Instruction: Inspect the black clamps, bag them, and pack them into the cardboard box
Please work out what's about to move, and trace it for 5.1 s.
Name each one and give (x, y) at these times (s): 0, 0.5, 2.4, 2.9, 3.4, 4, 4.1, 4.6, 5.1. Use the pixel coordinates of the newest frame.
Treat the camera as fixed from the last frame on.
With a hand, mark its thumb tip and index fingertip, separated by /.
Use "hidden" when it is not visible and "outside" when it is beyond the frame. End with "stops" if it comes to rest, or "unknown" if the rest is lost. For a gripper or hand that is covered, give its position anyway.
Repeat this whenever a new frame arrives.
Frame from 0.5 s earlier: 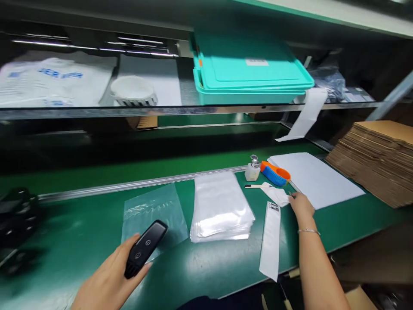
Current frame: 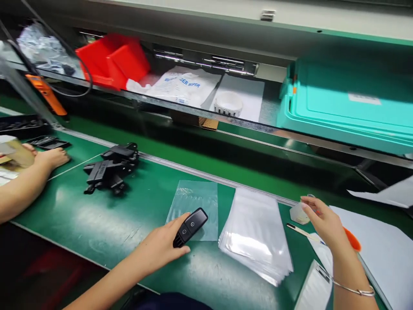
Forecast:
black plastic clamp: (190, 227) (189, 225) (165, 200) (164, 202) (63, 197) (42, 191) (46, 191) (43, 188) (52, 195)
left hand: (182, 246)/(189, 215) (185, 249)/(189, 214) (162, 216)/(163, 198) (159, 218)/(154, 197) (69, 212)/(47, 202) (52, 202)/(29, 195) (54, 200)/(32, 193) (52, 196)/(32, 188) (61, 203)/(35, 199)
right hand: (302, 203)/(300, 197) (256, 119)/(260, 128) unknown

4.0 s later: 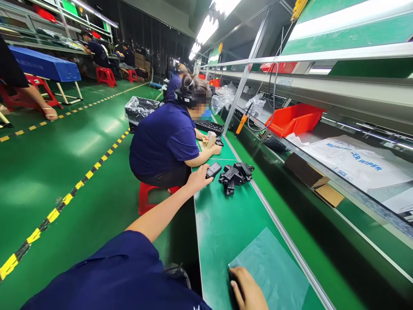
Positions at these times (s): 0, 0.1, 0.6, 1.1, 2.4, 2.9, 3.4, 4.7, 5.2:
black plastic clamp: (213, 171) (213, 171) (213, 168) (213, 174) (213, 176) (213, 187) (247, 241) outside outside
left hand: (211, 179)/(209, 169) (212, 177)/(210, 168) (212, 175)/(211, 165) (212, 181)/(208, 171) (212, 184)/(209, 172) (212, 183)/(211, 181) (244, 227)/(243, 225) outside outside
right hand: (232, 283)/(227, 274) (228, 284)/(221, 275) (220, 287)/(213, 277) (213, 292)/(206, 286) (214, 292)/(208, 286) (213, 293)/(207, 286) (263, 282)/(258, 265) (279, 304)/(267, 300) unknown

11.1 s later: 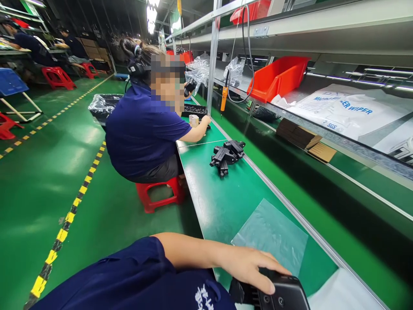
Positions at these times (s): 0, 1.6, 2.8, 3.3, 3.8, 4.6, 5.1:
black plastic clamp: (276, 294) outside (287, 288) (275, 271) (285, 285) (295, 291) (286, 293)
left hand: (282, 301)/(292, 277) outside/(308, 298) (287, 288)/(298, 265) (284, 260)/(291, 256) (285, 266)/(300, 266) (303, 287)/(310, 282) (286, 280)/(280, 264)

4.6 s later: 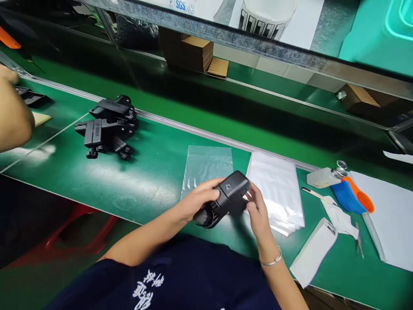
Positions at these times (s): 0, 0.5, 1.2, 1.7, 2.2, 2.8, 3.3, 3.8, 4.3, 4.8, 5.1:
black plastic clamp: (227, 197) (227, 199) (230, 203) (237, 210) (245, 215) (242, 216) (233, 207) (233, 207) (229, 200) (237, 196) (237, 196)
left hand: (225, 195)/(234, 182) (220, 196)/(218, 186) (217, 191)/(218, 184) (219, 220)/(226, 192) (223, 223)/(232, 194) (230, 231)/(240, 203) (224, 216)/(223, 190) (225, 210)/(222, 189) (218, 185)/(220, 185) (220, 188)/(225, 181) (219, 183)/(225, 180)
right hand: (251, 202)/(245, 183) (251, 200)/(243, 201) (253, 213)/(254, 198) (248, 223)/(257, 202) (252, 228)/(261, 208) (250, 223)/(252, 199) (269, 210)/(262, 207) (269, 212)/(260, 215) (261, 211)/(256, 203) (264, 199)/(261, 196) (262, 202)/(259, 197)

